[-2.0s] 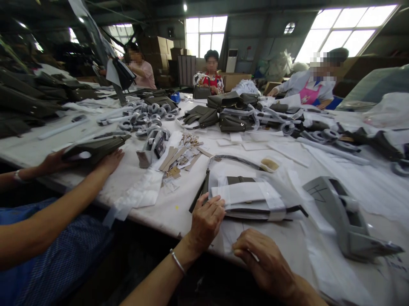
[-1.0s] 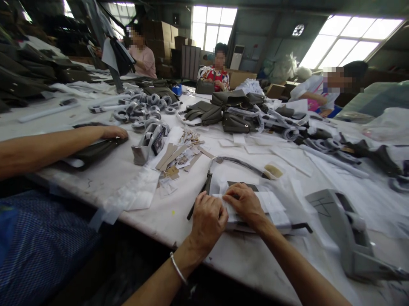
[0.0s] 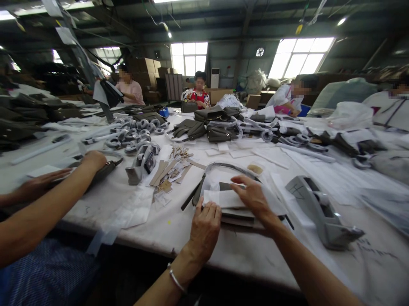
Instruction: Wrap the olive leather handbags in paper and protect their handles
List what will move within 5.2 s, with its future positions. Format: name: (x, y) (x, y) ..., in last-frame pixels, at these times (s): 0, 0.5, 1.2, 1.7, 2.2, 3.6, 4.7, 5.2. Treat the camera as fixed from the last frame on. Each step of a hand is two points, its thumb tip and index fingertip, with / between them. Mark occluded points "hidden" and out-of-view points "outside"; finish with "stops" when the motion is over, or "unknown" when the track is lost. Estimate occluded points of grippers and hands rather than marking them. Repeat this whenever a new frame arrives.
olive handbag wrapped in white paper: (231, 201) (231, 201) (231, 201) (231, 201) (231, 201) (231, 201) (248, 208) (251, 206)
strip of clear tape: hidden hidden (366, 238) (369, 238) (209, 193) hidden hidden hidden
left hand: (215, 214)/(221, 207) (212, 212)/(220, 205) (213, 212)/(221, 205) (214, 215)/(222, 207) (215, 214)/(220, 207) (212, 219)/(212, 204) unknown

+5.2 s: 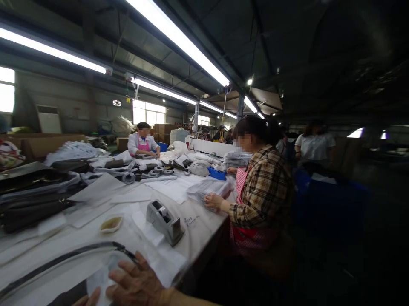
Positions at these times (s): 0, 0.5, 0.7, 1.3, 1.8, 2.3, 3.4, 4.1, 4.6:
olive handbag wrapped in white paper: (83, 297) outside outside outside outside outside outside stops
right hand: outside/(104, 297) outside/(96, 303) outside/(98, 284) outside/(102, 297) (97, 281)/(101, 266) (105, 272)/(99, 276) outside outside outside

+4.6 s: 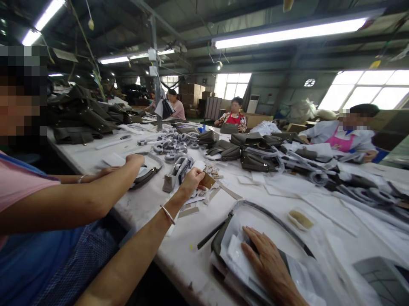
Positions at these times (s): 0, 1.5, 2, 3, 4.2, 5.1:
brown hang tag with string: (207, 181) (227, 204) (211, 210) hidden hidden hidden
left hand: (205, 173)/(205, 175) (224, 194)/(222, 195) (216, 200)/(212, 199) (262, 264)/(274, 280) (229, 215)/(234, 215) (222, 209)/(224, 213)
right hand: (245, 245)/(242, 230) (223, 251)/(218, 240) (240, 229)/(243, 237) (277, 229)/(274, 230) (237, 218)/(235, 219) (245, 230)/(246, 232)

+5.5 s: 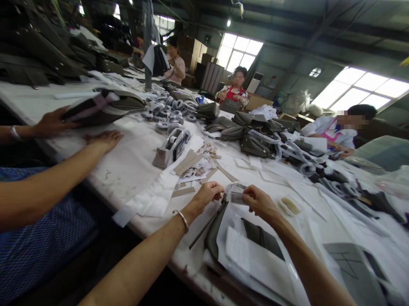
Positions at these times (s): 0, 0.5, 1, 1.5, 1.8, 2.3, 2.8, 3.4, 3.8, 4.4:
brown hang tag with string: hidden hidden hidden hidden hidden hidden hidden (209, 207) (209, 208) (198, 221)
left hand: (224, 190)/(222, 194) (225, 187)/(223, 189) (225, 190)/(227, 192) (223, 191)/(224, 195) (224, 191)/(224, 189) (217, 188)/(217, 191) (216, 184)/(212, 187) (223, 195)/(214, 197) (223, 195)/(222, 199) (221, 191)/(217, 192)
right hand: (243, 198)/(243, 196) (231, 184)/(230, 186) (222, 193)/(222, 187) (216, 196)/(219, 200) (222, 190)/(224, 194) (223, 192)/(225, 195) (222, 198)/(223, 202) (230, 189)/(227, 192) (229, 194)/(226, 198) (236, 202)/(231, 203)

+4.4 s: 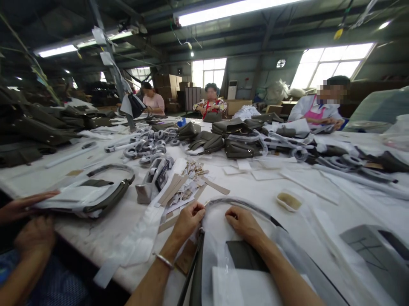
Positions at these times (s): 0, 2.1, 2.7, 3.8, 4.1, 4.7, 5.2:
coiled paper-wrapped strap: hidden hidden (229, 211) (223, 218) (225, 219) (226, 216) (232, 216)
left hand: (207, 210)/(205, 212) (193, 147)/(191, 144) (218, 208)/(226, 201) (212, 202)/(220, 198) (214, 202)/(220, 198) (224, 207)/(225, 200) unknown
right hand: (230, 217)/(226, 218) (229, 215)/(227, 219) (258, 195)/(257, 192) (226, 204)/(222, 190) (229, 214)/(224, 208) (228, 207)/(225, 201) (229, 208)/(224, 200)

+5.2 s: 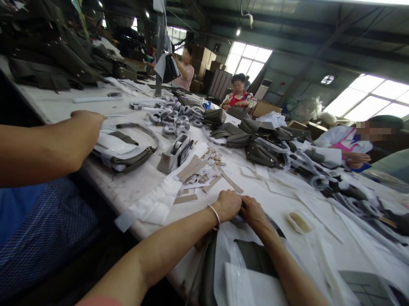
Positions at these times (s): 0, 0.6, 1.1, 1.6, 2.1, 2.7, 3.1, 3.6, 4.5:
grey cardboard strip: (231, 180) (231, 180) (227, 177) (244, 187) (248, 195) (253, 196) (251, 195) (255, 198) (248, 193)
right hand: (240, 206)/(235, 196) (241, 189)/(237, 188) (234, 184)/(232, 188) (244, 194)/(243, 196) (252, 200)/(247, 201) (255, 201)/(249, 203) (252, 201)/(248, 201) (253, 206)/(251, 208) (254, 203)/(261, 191)

